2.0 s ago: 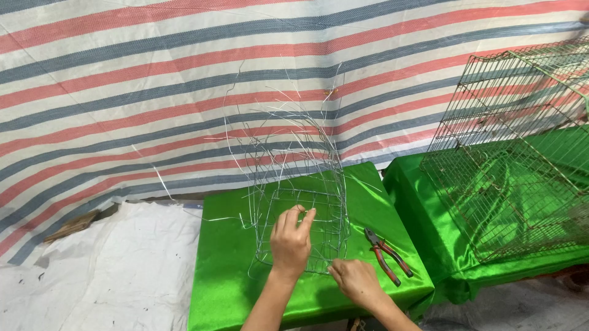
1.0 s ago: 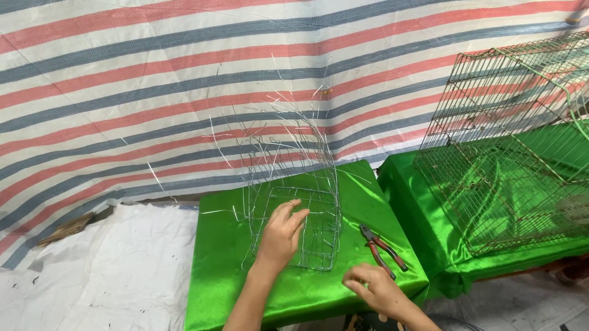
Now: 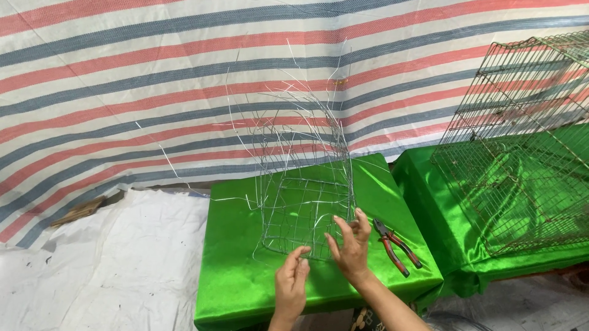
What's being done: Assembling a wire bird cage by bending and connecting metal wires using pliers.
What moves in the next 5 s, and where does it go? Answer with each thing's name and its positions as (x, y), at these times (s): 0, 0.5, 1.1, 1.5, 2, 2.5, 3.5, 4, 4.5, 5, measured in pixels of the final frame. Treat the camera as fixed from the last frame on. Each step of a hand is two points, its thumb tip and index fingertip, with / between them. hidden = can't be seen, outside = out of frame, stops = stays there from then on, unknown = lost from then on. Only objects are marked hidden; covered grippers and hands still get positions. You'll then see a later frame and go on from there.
left hand: (304, 262)/(309, 250) (276, 234)/(268, 246) (318, 260)/(327, 252) (337, 233)/(335, 225) (342, 225)/(339, 224) (342, 223)/(341, 222) (338, 223)/(338, 228) (335, 230)/(339, 233) stops
right hand: (327, 232)/(339, 217) (333, 229)/(328, 224) (335, 216)/(338, 214) (332, 215)/(333, 203) (340, 209)/(339, 217) (333, 214)/(328, 209) (336, 206)/(329, 206) (339, 225)/(334, 205) (335, 222)/(336, 211) (331, 217)/(334, 209)

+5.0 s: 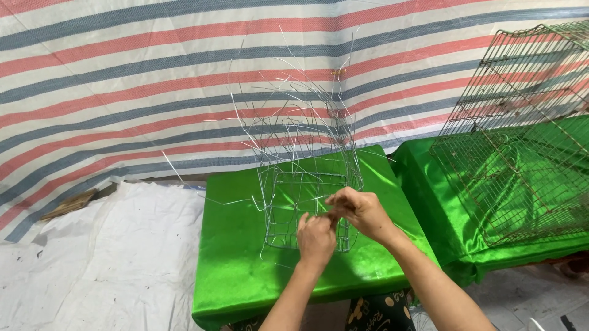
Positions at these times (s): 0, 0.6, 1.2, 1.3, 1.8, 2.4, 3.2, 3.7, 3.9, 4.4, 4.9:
left hand: (331, 221)/(335, 227) (333, 219)/(336, 226) (328, 221)/(321, 203) (326, 211)/(321, 200) (326, 197)/(326, 197) (329, 202)/(332, 199) (326, 201)/(334, 184) (317, 197)/(316, 189) (308, 197)/(307, 191) (332, 201)/(327, 191) (342, 212)/(332, 191)
right hand: (329, 211)/(332, 203) (330, 215)/(338, 211) (330, 209)/(331, 209) (329, 210)/(328, 206) (328, 213)/(326, 213) (327, 215)/(327, 220) (325, 217)/(332, 224) (328, 211)/(326, 215) (328, 210)/(328, 220) (348, 192)/(339, 179) (323, 182)/(324, 150)

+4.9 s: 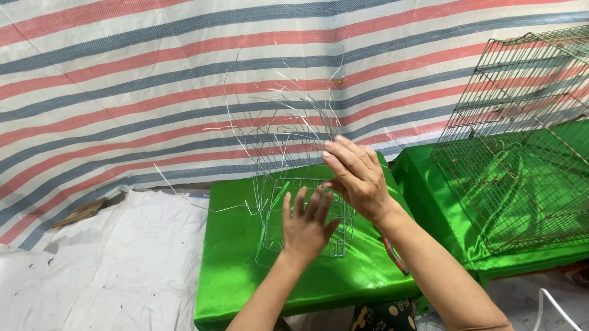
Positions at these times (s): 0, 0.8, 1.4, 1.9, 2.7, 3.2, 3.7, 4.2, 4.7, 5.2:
left hand: (341, 217)/(331, 196) (335, 227)/(321, 220) (333, 226)/(333, 211) (323, 220)/(330, 215) (324, 219)/(314, 204) (325, 216)/(325, 208) (325, 219)/(319, 207) (324, 215)/(318, 203) (320, 210)/(316, 212) (319, 211)/(316, 207)
right hand: (319, 186)/(319, 156) (310, 174)/(331, 194) (312, 182)/(323, 194) (327, 212)/(327, 213) (326, 214)/(329, 219) (327, 219)/(328, 223) (327, 219)/(328, 224) (325, 222)/(328, 230) (335, 270)/(340, 280) (363, 270)/(351, 269)

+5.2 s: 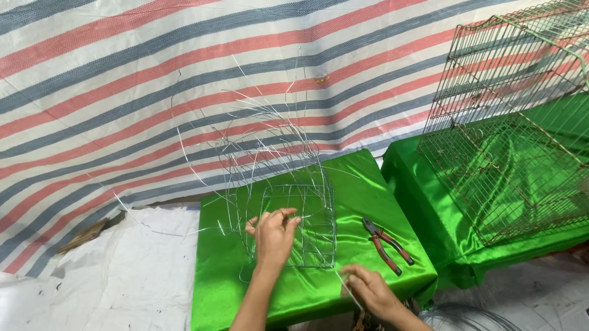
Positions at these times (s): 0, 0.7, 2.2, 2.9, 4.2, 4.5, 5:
unfinished silver wire cage: (281, 193) (277, 195) (274, 195) (278, 195) (269, 196) stops
left hand: (299, 220)/(296, 216) (298, 221)/(290, 217) (290, 222)/(290, 232) (301, 224)/(296, 220) (301, 231)/(297, 221) (293, 222)/(297, 221) (300, 227)/(302, 236)
right hand: (350, 276)/(338, 275) (309, 225)/(289, 219) (288, 221)/(285, 214) (315, 275)/(308, 255) (326, 211)/(311, 217) (308, 191)/(296, 199) (309, 151)/(294, 155)

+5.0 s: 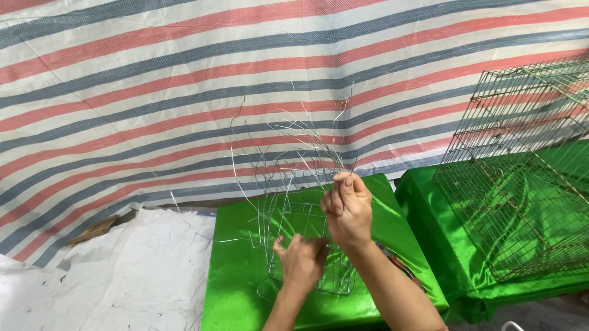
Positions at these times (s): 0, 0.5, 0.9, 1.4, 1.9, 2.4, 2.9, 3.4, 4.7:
red-handled pliers: (396, 261) (396, 261) (396, 261) (396, 261) (396, 261) (393, 261) (402, 265) (378, 286) (359, 285)
left hand: (326, 246)/(328, 255) (327, 240)/(328, 237) (323, 240)/(328, 235) (329, 245)/(329, 233) (320, 245)/(321, 240) (330, 250)/(323, 241) (330, 249)/(325, 241) (330, 250)/(321, 240) (318, 245)/(326, 226)
right hand: (349, 178)/(335, 180) (361, 189)/(346, 191) (363, 199)/(347, 200) (327, 228)/(343, 192) (332, 241)/(327, 233) (389, 268)/(397, 263) (402, 274)/(411, 276) (391, 305)/(376, 285) (371, 318)/(348, 289)

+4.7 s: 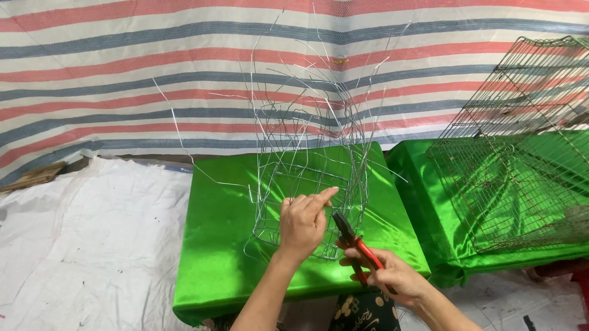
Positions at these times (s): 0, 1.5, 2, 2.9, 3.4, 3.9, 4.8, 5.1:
red-handled pliers: (361, 250) (363, 235) (362, 236) (362, 235) (360, 234) (359, 234) (362, 236) (362, 237)
left hand: (320, 206)/(333, 187) (332, 213)/(338, 186) (335, 217)/(337, 186) (327, 211)/(334, 186) (326, 212)/(332, 185) (328, 214)/(334, 184) stops
right hand: (370, 284)/(346, 254) (378, 269)/(358, 254) (373, 269)/(350, 252) (376, 266)/(357, 254) (379, 265)/(352, 249) (380, 269)/(353, 253) (381, 269)/(359, 263) (380, 270)/(362, 268)

